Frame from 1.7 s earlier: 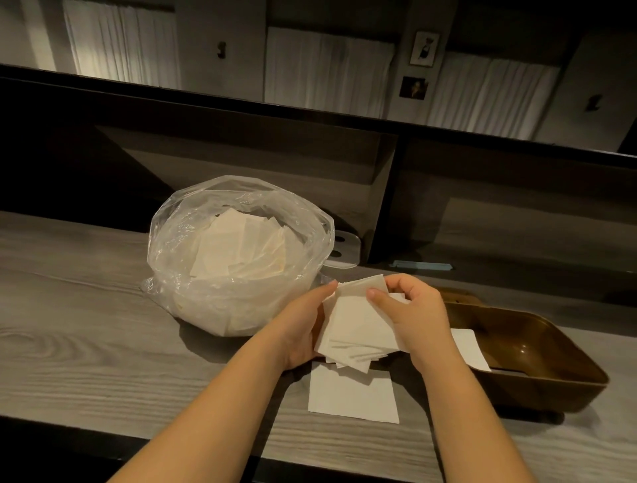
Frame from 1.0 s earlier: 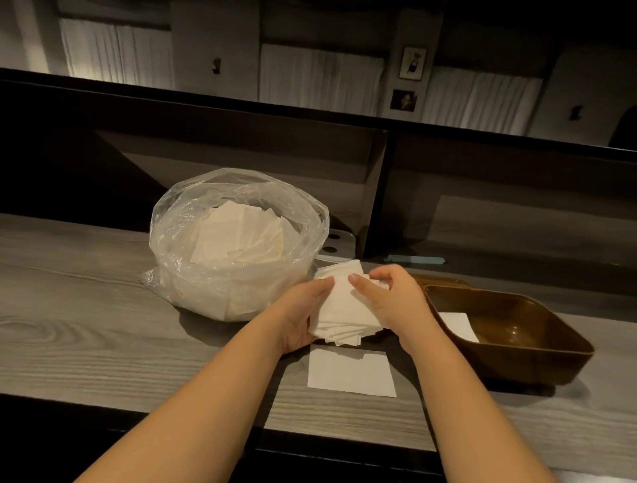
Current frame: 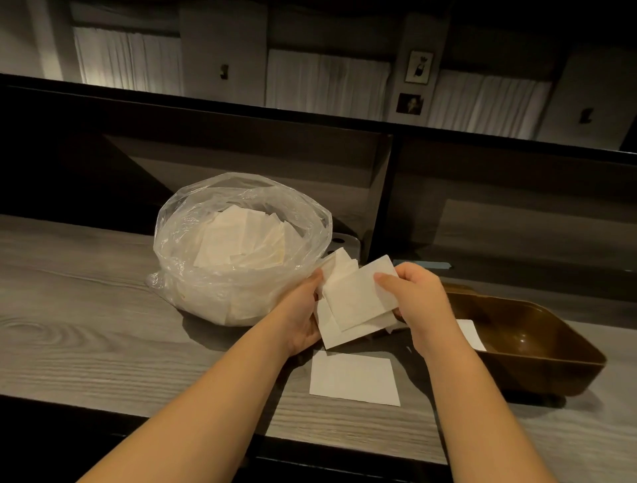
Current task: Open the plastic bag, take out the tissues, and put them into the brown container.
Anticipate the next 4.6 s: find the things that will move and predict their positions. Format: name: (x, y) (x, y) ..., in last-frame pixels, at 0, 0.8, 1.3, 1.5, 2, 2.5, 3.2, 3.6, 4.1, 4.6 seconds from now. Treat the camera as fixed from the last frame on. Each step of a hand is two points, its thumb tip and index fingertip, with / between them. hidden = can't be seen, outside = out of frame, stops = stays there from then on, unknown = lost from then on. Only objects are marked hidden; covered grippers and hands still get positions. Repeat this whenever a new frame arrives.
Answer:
stack of white tissues: (354, 302) (354, 303) (353, 312) (354, 310) (345, 287) (347, 320) (356, 312) (357, 301) (356, 307) (360, 298)
single white tissue: (354, 377) (354, 377) (354, 377) (354, 377) (353, 378) (352, 293) hidden hidden hidden hidden
left hand: (325, 271)/(332, 278) (338, 277)/(352, 278) (324, 264)/(356, 287) (331, 259)/(362, 293) (343, 277)/(340, 265) (343, 283)/(352, 283) (359, 309)/(364, 288) (348, 298)/(338, 268) (346, 310)/(343, 251) (337, 294)/(342, 263)
right hand: (375, 273)/(379, 281) (376, 276)/(385, 264) (390, 259)/(390, 257) (368, 275)/(368, 281) (353, 355)/(364, 355) (363, 292)/(365, 266) (364, 291)/(380, 268) (364, 307)/(375, 284) (361, 309)/(380, 270) (370, 300)/(384, 270)

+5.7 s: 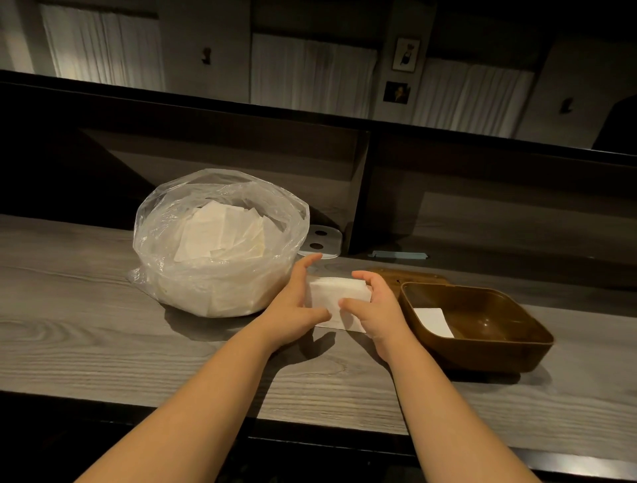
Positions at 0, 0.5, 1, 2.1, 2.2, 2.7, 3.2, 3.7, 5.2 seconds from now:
stack of white tissues: (338, 302) (338, 300) (336, 299) (358, 266) (365, 259) (422, 270) (449, 313) (436, 321) hidden
left hand: (329, 313)/(323, 250) (331, 313)/(327, 252) (315, 305)/(316, 254) (333, 244)/(337, 242) (353, 229)/(349, 226) (399, 238)/(404, 247) (423, 308)/(411, 280) (422, 306)/(409, 277) (186, 230)/(197, 208)
right hand: (339, 301)/(351, 268) (332, 305)/(352, 266) (342, 299)/(351, 282) (361, 264)/(368, 256) (365, 263)/(370, 261) (418, 253)/(415, 251) (447, 309)/(453, 297) (444, 306)/(449, 298) (251, 253)/(232, 200)

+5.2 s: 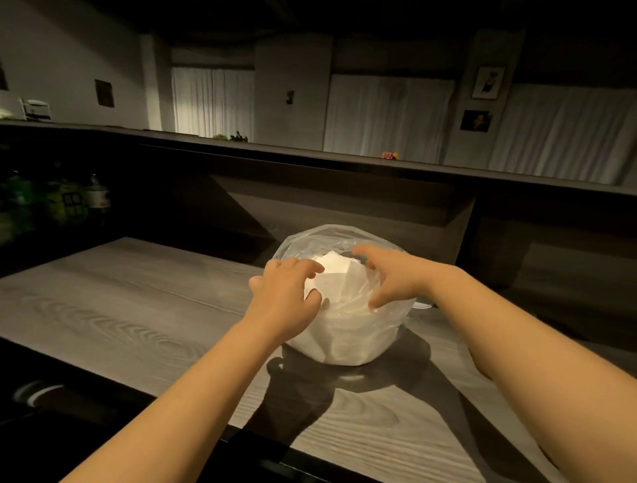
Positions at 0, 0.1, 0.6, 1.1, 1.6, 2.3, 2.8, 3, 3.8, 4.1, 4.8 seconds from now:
stack of white tissues: (336, 277) (336, 277) (332, 285) (339, 284) (337, 286) (341, 293) (346, 288) (372, 245) (488, 304) (483, 323) (458, 346)
left hand: (316, 282)/(324, 261) (325, 283)/(331, 265) (338, 328)/(326, 293) (343, 288)/(327, 258) (323, 294)/(323, 288) (329, 301)/(337, 296) (338, 290)/(345, 279) (323, 242)/(323, 232) (467, 309)/(461, 300) (428, 317)/(437, 321) (430, 332)/(446, 335)
right hand: (366, 305)/(347, 251) (364, 305)/(346, 255) (347, 331)/(327, 301) (350, 303)/(357, 293) (346, 284)/(356, 270) (352, 306)/(349, 290) (359, 310)/(360, 307) (370, 244)/(372, 231) (492, 292)/(493, 282) (498, 312)/(495, 301) (465, 324)/(464, 318)

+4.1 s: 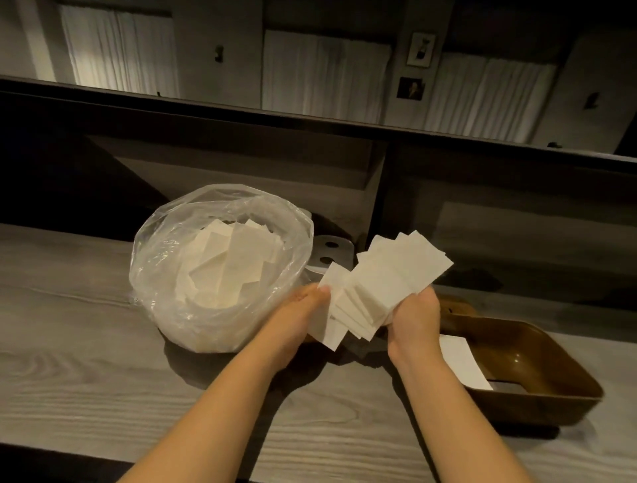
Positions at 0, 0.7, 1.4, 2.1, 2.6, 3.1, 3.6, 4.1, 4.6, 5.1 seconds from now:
stack of white tissues: (380, 287) (356, 313) (351, 318) (344, 327) (337, 325) (339, 324) (332, 329) (341, 318) (346, 326) (343, 326)
left hand: (328, 285)/(338, 289) (332, 301)/(350, 302) (333, 313)/(344, 313) (341, 319)/(350, 312) (333, 308)/(336, 305) (324, 301)/(335, 308) (326, 302)/(337, 305) (331, 316)/(336, 299) (347, 315)/(351, 297) (347, 310)/(348, 294)
right hand: (397, 273)/(395, 262) (366, 289)/(365, 282) (387, 272)/(382, 274) (362, 286)/(354, 266) (364, 295)/(347, 281) (371, 286)/(366, 277) (349, 323)/(333, 298) (387, 273)/(388, 266) (346, 299)/(368, 264) (342, 307)/(347, 304)

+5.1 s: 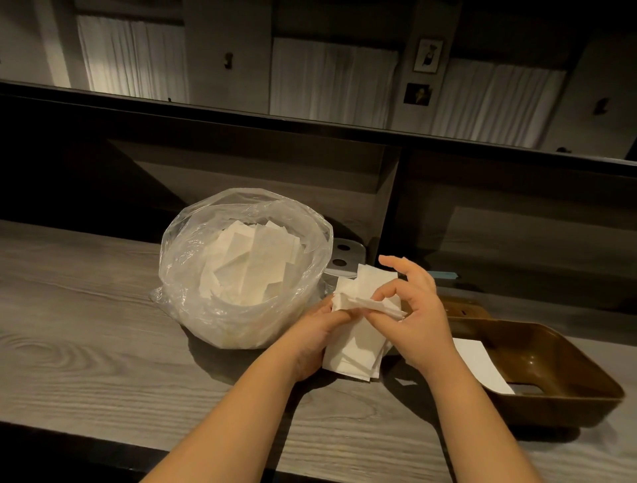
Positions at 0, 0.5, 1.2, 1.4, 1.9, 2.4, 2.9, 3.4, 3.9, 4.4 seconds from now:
stack of white tissues: (361, 325) (377, 312) (381, 301) (377, 313) (373, 310) (370, 308) (364, 334) (361, 331) (362, 320) (366, 325)
left hand: (364, 309)/(364, 295) (349, 314)/(355, 298) (350, 317)/(355, 291) (348, 311)/(357, 289) (345, 301)/(353, 289) (339, 292)/(349, 295) (345, 292)/(360, 302) (365, 326)/(361, 309) (356, 317)/(344, 274) (361, 339)/(348, 266)
right hand: (360, 307)/(366, 303) (413, 268)/(422, 255) (426, 266)/(437, 253) (402, 275)/(409, 270) (394, 278)/(400, 270) (402, 278)/(407, 274) (370, 289)/(377, 287) (371, 299)/(384, 280) (365, 314)/(385, 285) (361, 332)/(381, 287)

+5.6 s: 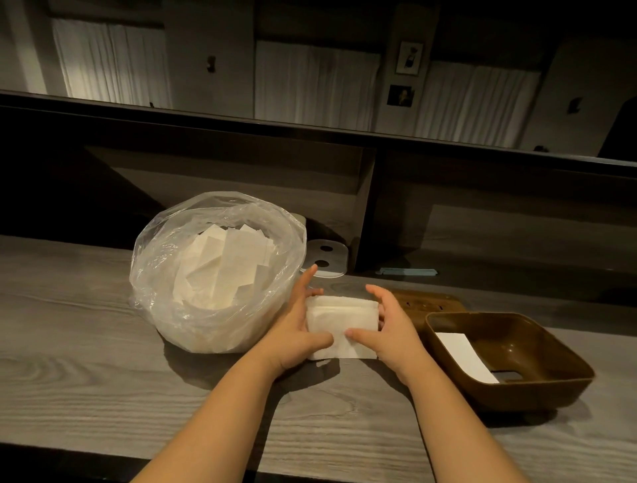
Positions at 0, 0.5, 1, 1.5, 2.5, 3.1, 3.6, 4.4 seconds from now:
stack of white tissues: (342, 326) (347, 317) (340, 323) (336, 310) (339, 329) (338, 325) (341, 331) (337, 326)
left hand: (333, 338)/(320, 263) (340, 345)/(328, 266) (330, 296)/(325, 287) (348, 310)/(350, 300) (345, 325)/(357, 323) (339, 304)/(357, 318) (349, 329)/(363, 326) (344, 323)/(355, 321)
right hand: (344, 331)/(362, 281) (341, 335)/(358, 280) (343, 327)/(349, 300) (344, 306)/(347, 299) (422, 261)/(418, 259) (359, 290)/(358, 296) (363, 288)/(361, 292) (357, 284)/(359, 286)

